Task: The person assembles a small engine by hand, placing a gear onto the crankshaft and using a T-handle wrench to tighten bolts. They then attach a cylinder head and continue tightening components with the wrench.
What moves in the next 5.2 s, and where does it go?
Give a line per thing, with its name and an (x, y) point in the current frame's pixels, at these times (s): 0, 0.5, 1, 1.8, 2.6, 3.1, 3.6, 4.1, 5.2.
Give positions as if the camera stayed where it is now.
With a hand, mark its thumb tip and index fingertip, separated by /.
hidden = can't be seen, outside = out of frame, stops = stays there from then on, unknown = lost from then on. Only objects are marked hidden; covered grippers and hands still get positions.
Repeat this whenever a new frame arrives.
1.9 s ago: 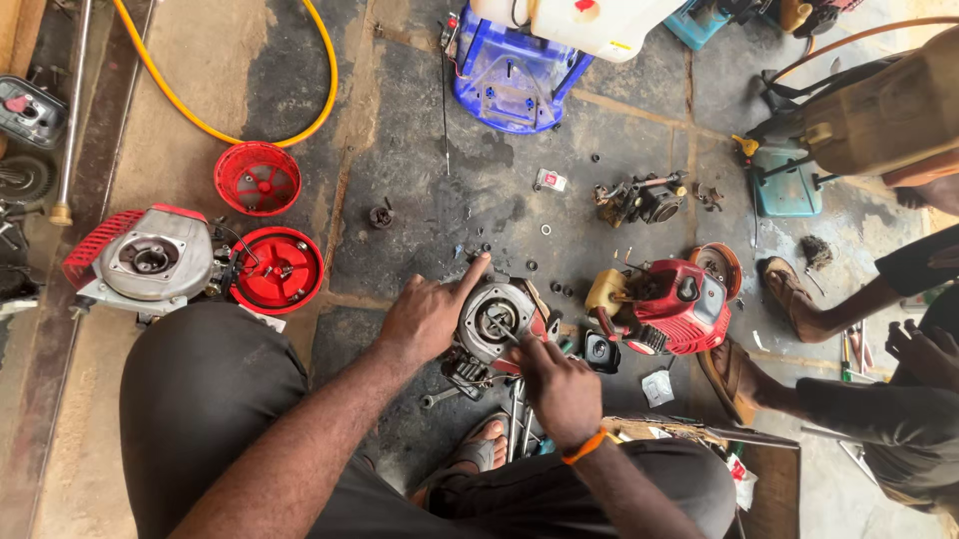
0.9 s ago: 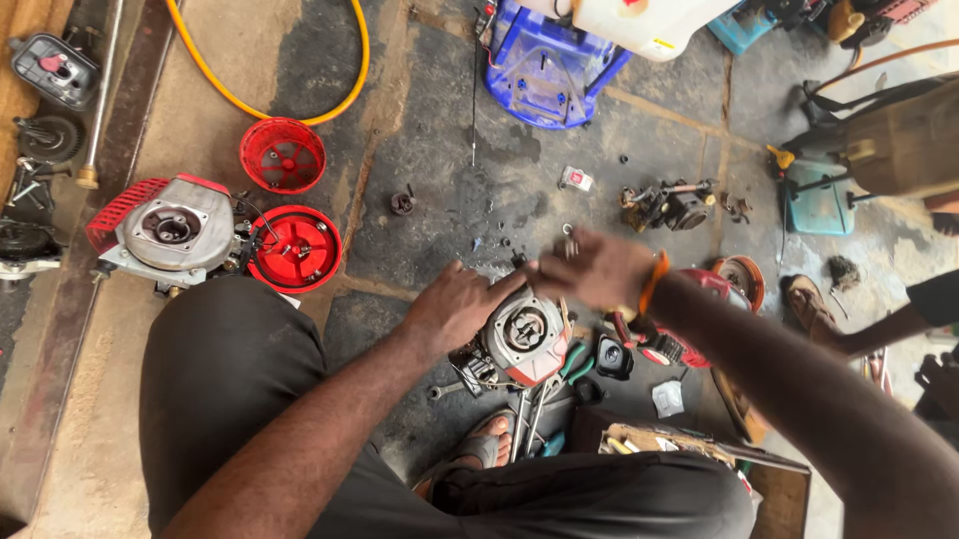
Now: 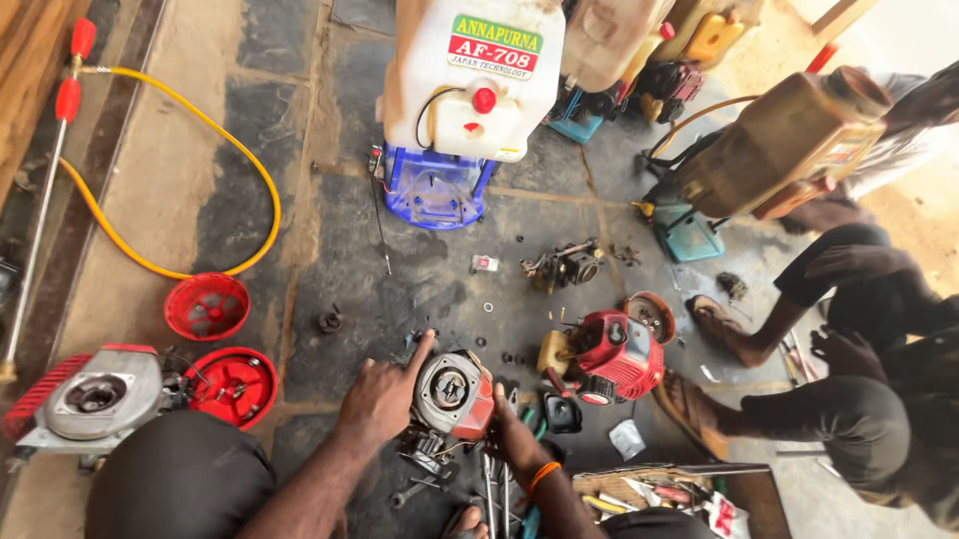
small engine block with round silver housing and red shroud: (451, 394) (467, 390) (469, 382) (449, 351) (438, 386) stops
metal sprayer pump assembly with yellow cap and brass fittings: (565, 266) (565, 266) (565, 266) (565, 266) (565, 266) (565, 266) (606, 298) (581, 304) (442, 329)
T-handle wrench with teal grip: hidden (369, 377) (364, 426) stops
left hand: (403, 391)/(428, 326) (345, 392)/(348, 358) (448, 327)/(448, 305) (422, 370)/(403, 368) (311, 498)/(214, 441) unknown
right hand: (503, 388)/(480, 399) (515, 379)/(487, 382) (494, 383)/(508, 393) (503, 348)/(509, 343) (685, 421)/(668, 409) (640, 300)/(629, 309) (647, 271)/(684, 297) (650, 306)/(632, 299) (523, 329)/(497, 348)

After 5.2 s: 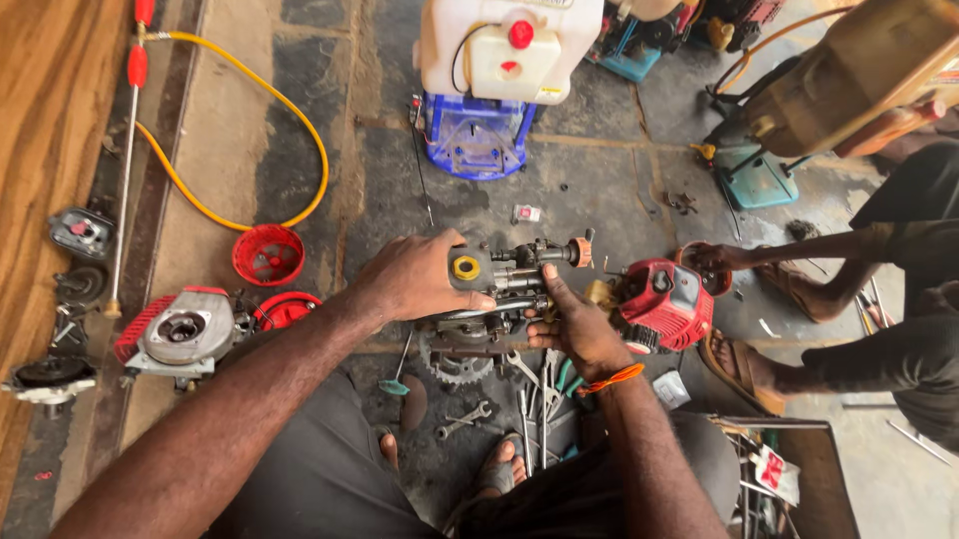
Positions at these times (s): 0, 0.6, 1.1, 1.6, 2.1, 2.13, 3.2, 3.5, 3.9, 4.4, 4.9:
metal sprayer pump assembly with yellow cap and brass fittings: (477, 279) (471, 281) (471, 280) (486, 271) (486, 263) (484, 263) (441, 250) (448, 255) (460, 262) (454, 267) (451, 263)
left hand: (487, 307)/(458, 247) (485, 311)/(459, 248) (483, 303)/(457, 242) (477, 291)/(452, 238) (475, 290)/(453, 237) (476, 292)/(455, 237) (477, 309)/(449, 243) stops
right hand: (551, 268)/(526, 289) (548, 279)/(522, 300) (591, 295)/(588, 288) (731, 374)/(713, 373) (754, 334)/(735, 325) (751, 332)/(738, 326) (499, 382)/(503, 378) (530, 358)/(534, 359) (526, 339)/(524, 330) (495, 315)/(495, 312) (492, 324)/(501, 317)

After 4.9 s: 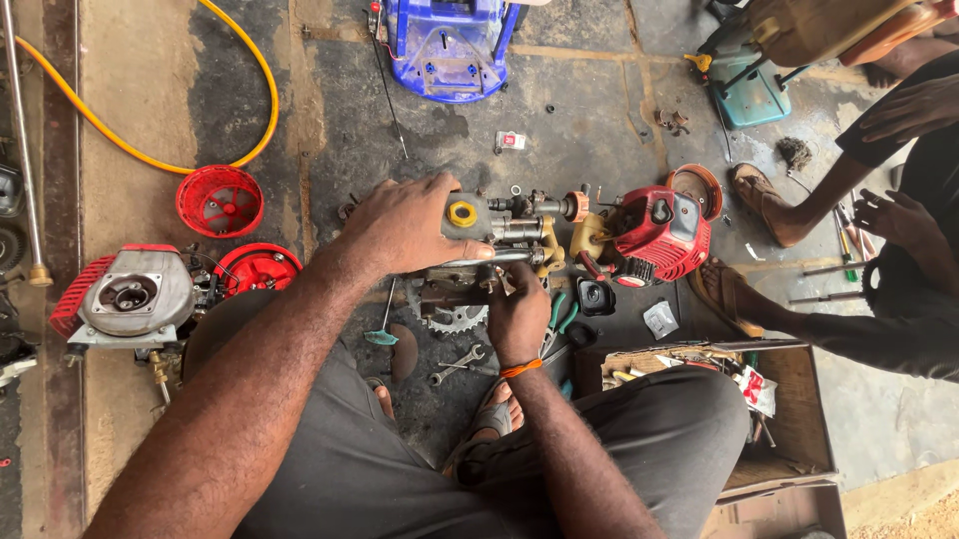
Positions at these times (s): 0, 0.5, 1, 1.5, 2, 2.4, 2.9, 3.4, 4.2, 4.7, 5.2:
metal sprayer pump assembly with yellow cap and brass fittings: (466, 223) (463, 225) (467, 226) (466, 225) (466, 224) (466, 223) (466, 222) (462, 226) (465, 228) (460, 239) (446, 230)
left hand: (486, 259)/(449, 190) (480, 260)/(450, 192) (483, 259)/(445, 192) (485, 260)/(445, 195) (485, 259)/(445, 190) (485, 259)/(446, 190) (485, 258)/(445, 188) (481, 259)/(443, 189) (483, 258)/(443, 189) (479, 214)/(442, 204) (513, 367)/(510, 362)
right hand: (491, 275)/(500, 268) (488, 279)/(491, 269) (487, 273)/(498, 265) (487, 275)/(497, 264) (487, 277)/(496, 262) (487, 277)/(497, 264) (487, 277)/(494, 269) (483, 276)/(490, 268) (486, 280)/(495, 271) (484, 271)/(507, 210) (433, 269)/(435, 201)

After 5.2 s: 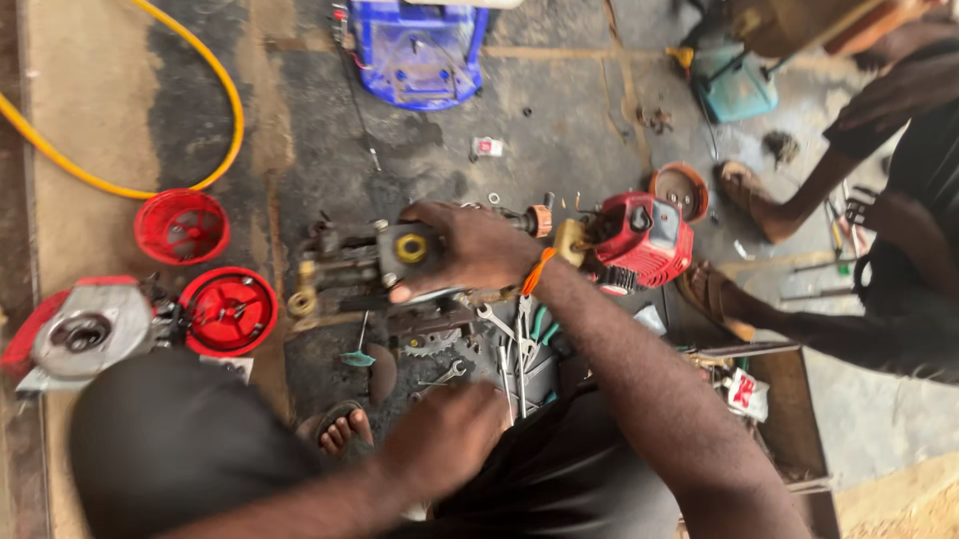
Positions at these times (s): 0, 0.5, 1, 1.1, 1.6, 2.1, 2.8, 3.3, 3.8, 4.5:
left hand: (489, 399)/(486, 392) (486, 334)/(488, 327) (493, 392)/(488, 392) (477, 413)/(471, 410) (382, 313)/(375, 301) (394, 292)/(395, 282) (410, 293)/(394, 283) (417, 294)/(392, 275) (414, 297)/(394, 283) (411, 296)/(396, 283)
right hand: (401, 302)/(405, 225) (383, 317)/(393, 229) (394, 314)/(399, 225) (402, 312)/(410, 225) (403, 293)/(413, 212) stops

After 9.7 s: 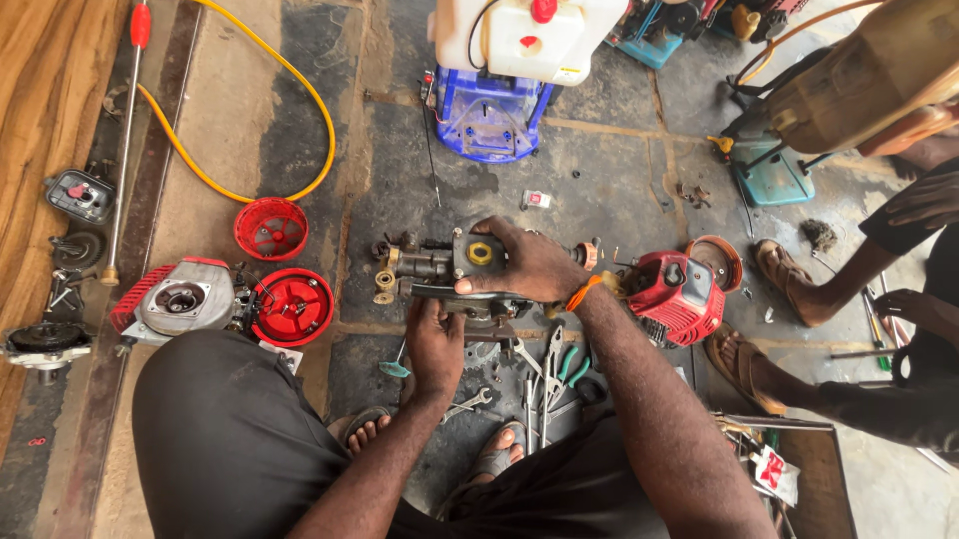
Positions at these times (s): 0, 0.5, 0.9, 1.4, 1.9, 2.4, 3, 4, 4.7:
small engine block with round silver housing and red shroud: (484, 313) (484, 313) (484, 313) (484, 313) (484, 313) (484, 313) (484, 313) (484, 313) (530, 335)
metal sprayer pump assembly with yellow cap and brass fittings: (478, 262) (479, 264) (479, 261) (478, 261) (477, 262) (481, 264) (483, 261) (488, 257) (523, 278)
left hand: (461, 314)/(447, 297) (461, 316)/(446, 298) (460, 313)/(446, 298) (460, 315)/(445, 299) (462, 315)/(445, 299) (462, 316)/(447, 296) (464, 312)/(448, 301) (453, 303)/(446, 291) (548, 250)/(527, 246)
right hand: (464, 293)/(480, 236) (460, 294)/(474, 230) (461, 292)/(478, 234) (460, 293)/(474, 230) (461, 291)/(479, 230) (459, 292)/(481, 234) (465, 290)/(487, 232) (468, 283)/(493, 231) (575, 257)/(528, 271)

